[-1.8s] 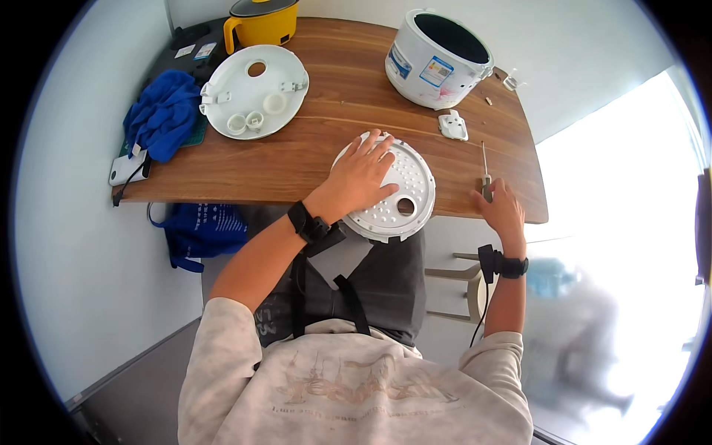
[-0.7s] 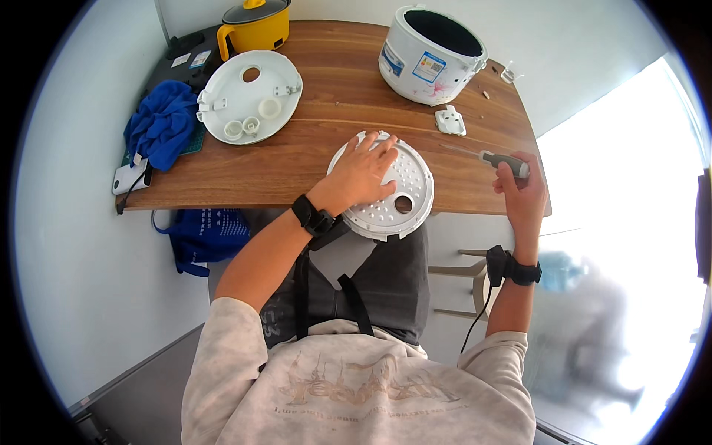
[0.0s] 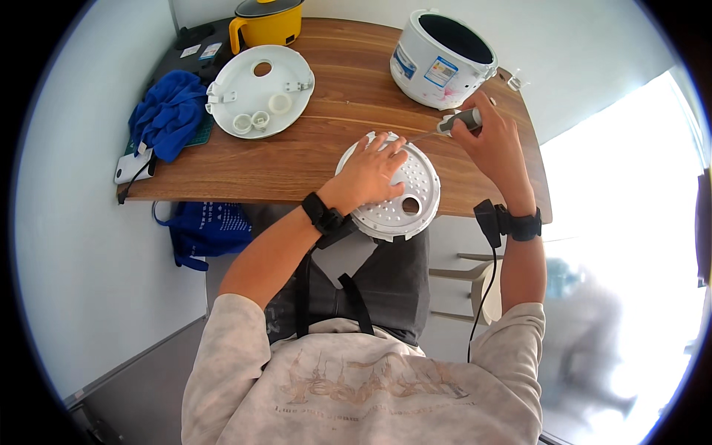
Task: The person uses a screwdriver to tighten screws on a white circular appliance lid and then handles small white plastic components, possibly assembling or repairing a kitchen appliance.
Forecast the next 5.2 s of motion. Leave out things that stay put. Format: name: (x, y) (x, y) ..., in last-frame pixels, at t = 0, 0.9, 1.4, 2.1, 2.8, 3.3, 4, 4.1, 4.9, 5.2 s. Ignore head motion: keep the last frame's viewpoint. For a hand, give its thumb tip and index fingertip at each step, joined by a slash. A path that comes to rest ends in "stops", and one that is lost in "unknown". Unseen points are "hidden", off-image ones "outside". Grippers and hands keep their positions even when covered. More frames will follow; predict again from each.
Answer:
gray-handled screwdriver: (446, 126) (442, 116) (439, 122) (435, 123) (434, 119) stops
right hand: (458, 123)/(466, 110) (450, 111)/(462, 100) (443, 118)/(453, 105) (446, 122)/(446, 103) (440, 114)/(449, 102) (431, 97)/(446, 88) (431, 105)/(447, 96) (429, 101)/(452, 94) (437, 98)/(438, 85) (422, 89)/(451, 91)

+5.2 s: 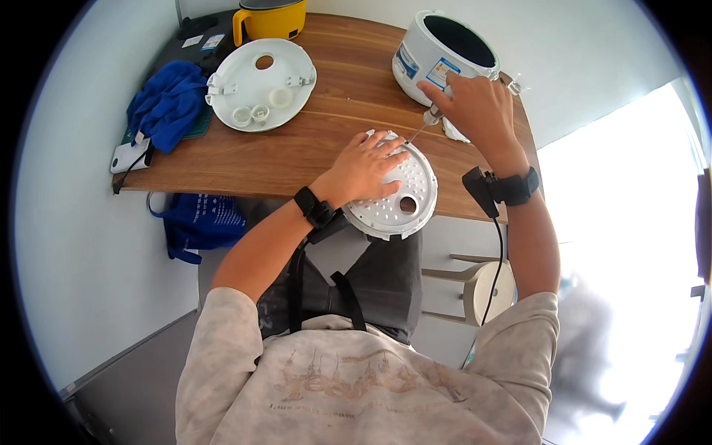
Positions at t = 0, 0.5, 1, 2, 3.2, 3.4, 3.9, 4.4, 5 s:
right hand: (425, 89)/(453, 92) (435, 114)/(446, 99) (448, 116)/(460, 99) (448, 124)/(456, 107) (443, 112)/(445, 96) (438, 112)/(443, 96) (434, 85)/(451, 86) (438, 107)/(436, 92) (435, 88)/(451, 86)

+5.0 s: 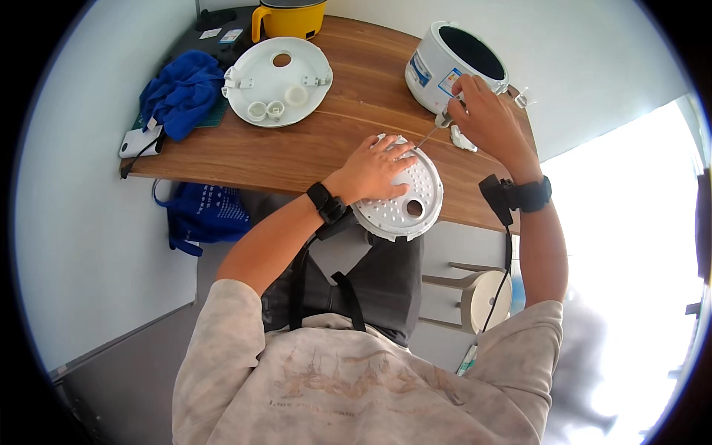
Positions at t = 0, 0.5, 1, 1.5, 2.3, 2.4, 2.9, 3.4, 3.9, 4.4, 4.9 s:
right hand: (446, 98)/(461, 97) (454, 109)/(448, 93) (451, 100)/(467, 100) (451, 113)/(449, 95) (443, 105)/(458, 97) (442, 102)/(452, 93) (452, 116)/(444, 105) (443, 109)/(455, 98) (449, 108)/(438, 97) (447, 104)/(438, 92) (447, 103)/(453, 93)

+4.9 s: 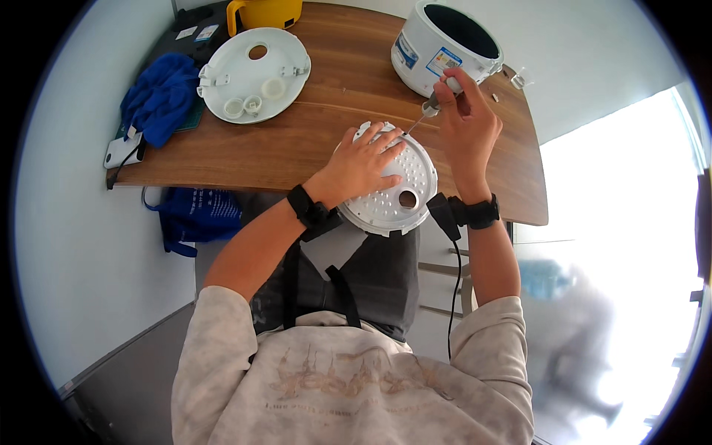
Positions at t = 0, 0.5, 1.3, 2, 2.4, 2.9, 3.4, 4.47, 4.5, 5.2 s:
gray-handled screwdriver: (432, 107) (430, 104) (425, 107) (427, 107) (432, 109) (443, 111) (457, 199) (444, 181) stops
round dimpled inner lid: (385, 179) (385, 179) (383, 180) (386, 181) (384, 181) (386, 180) (386, 179) (386, 153) stops
left hand: (396, 179)/(399, 144) (397, 180)/(400, 143) (393, 181)/(399, 147) (394, 181)/(399, 146) (394, 181)/(399, 146) (393, 180)/(400, 145) (348, 161)/(337, 144) (348, 152)/(342, 132) (347, 151)/(343, 132) (351, 155)/(344, 142)
right hand: (436, 85)/(442, 74) (450, 80)/(431, 73) (441, 79)/(426, 98) (431, 59)/(433, 91) (453, 60)/(439, 85) (464, 62)/(446, 86) (434, 193)/(445, 184) (422, 177)/(432, 156) (422, 177)/(432, 156) (426, 178)/(427, 153)

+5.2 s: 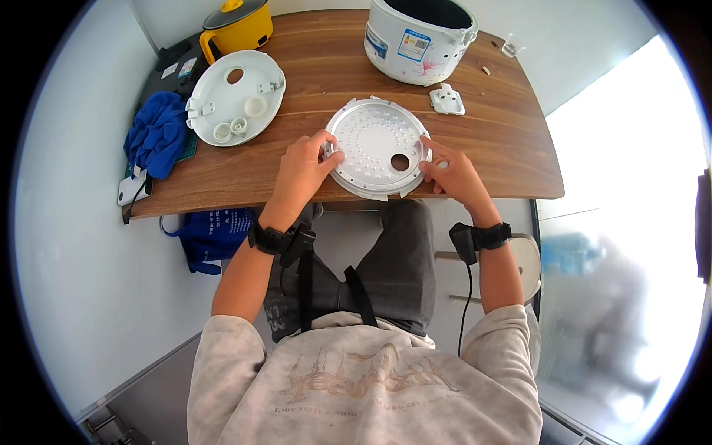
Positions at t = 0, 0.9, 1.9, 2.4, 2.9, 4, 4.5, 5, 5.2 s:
gray-handled screwdriver: (443, 165) (433, 172) (463, 198) stops
round dimpled inner lid: (377, 148) (377, 148) (385, 141) (384, 135) stops
left hand: (342, 155)/(332, 144) (345, 158)/(332, 146) (350, 145)/(338, 136) (321, 93)/(319, 91) (346, 122)/(342, 117) (365, 171)/(370, 163) stops
right hand: (421, 166)/(421, 140) (398, 183)/(422, 140) (396, 181)/(396, 178) (395, 179)/(394, 174) stops

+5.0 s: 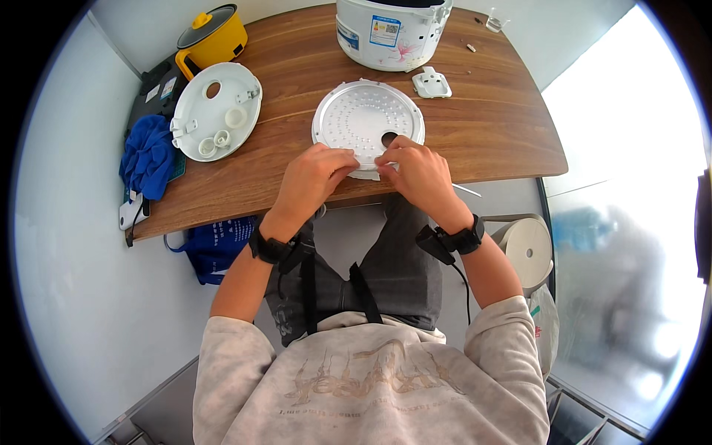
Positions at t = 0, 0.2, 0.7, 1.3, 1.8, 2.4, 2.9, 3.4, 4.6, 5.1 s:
gray-handled screwdriver: (454, 185) (454, 185) (454, 185) (450, 175) (454, 155) (445, 108) (432, 126) (416, 119) (391, 125) (374, 124)
round dimpled inner lid: (368, 128) (369, 128) (368, 128) (346, 134) (341, 120) stops
left hand: (350, 170)/(354, 161) (350, 169)/(353, 161) (351, 168)/(350, 158) (353, 177)/(348, 170) (363, 157)/(359, 149) (370, 158)/(365, 149) stops
right hand: (383, 171)/(381, 165) (383, 171)/(381, 165) (382, 171)/(380, 165) (382, 163)/(380, 161) (386, 138)/(382, 133) (427, 107)/(421, 79) (437, 110)/(458, 100) (423, 97)/(445, 93) (394, 116)/(411, 100) (386, 121)/(377, 93)

